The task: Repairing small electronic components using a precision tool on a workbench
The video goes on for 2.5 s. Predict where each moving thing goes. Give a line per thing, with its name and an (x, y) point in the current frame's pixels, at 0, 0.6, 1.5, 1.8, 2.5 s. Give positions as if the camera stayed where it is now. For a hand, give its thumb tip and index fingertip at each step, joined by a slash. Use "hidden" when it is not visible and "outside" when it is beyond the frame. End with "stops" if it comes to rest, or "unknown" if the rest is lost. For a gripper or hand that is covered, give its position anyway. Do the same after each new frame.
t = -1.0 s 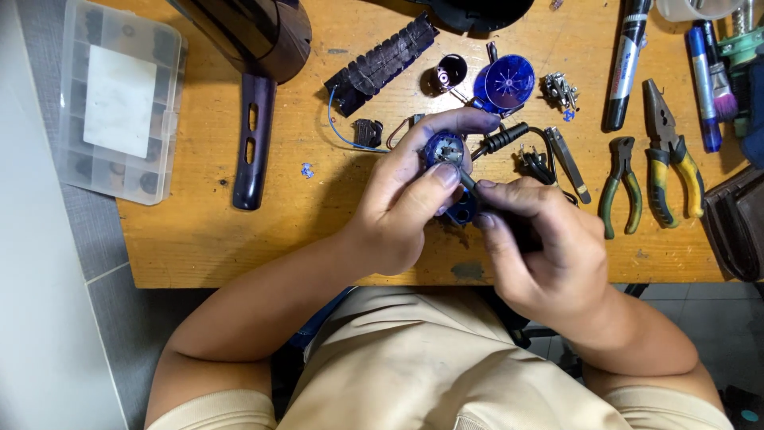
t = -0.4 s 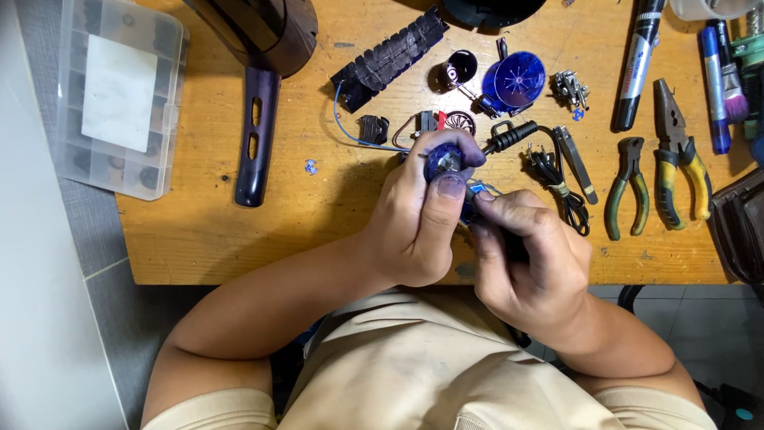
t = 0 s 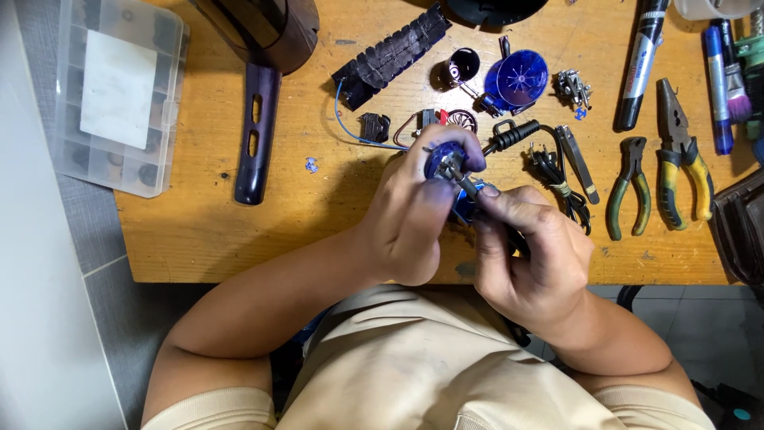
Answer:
black-handled screwdriver: (483, 202) (488, 196) (479, 192) (482, 198) (484, 178)
left hand: (437, 175)/(476, 161) (441, 162)/(498, 133) (439, 179)/(484, 146) (449, 178)/(482, 128) (449, 168)/(473, 124)
right hand: (482, 214)/(488, 200) (487, 210)/(496, 199) (485, 197)/(493, 198) (486, 205)/(495, 202) (494, 186)/(493, 191)

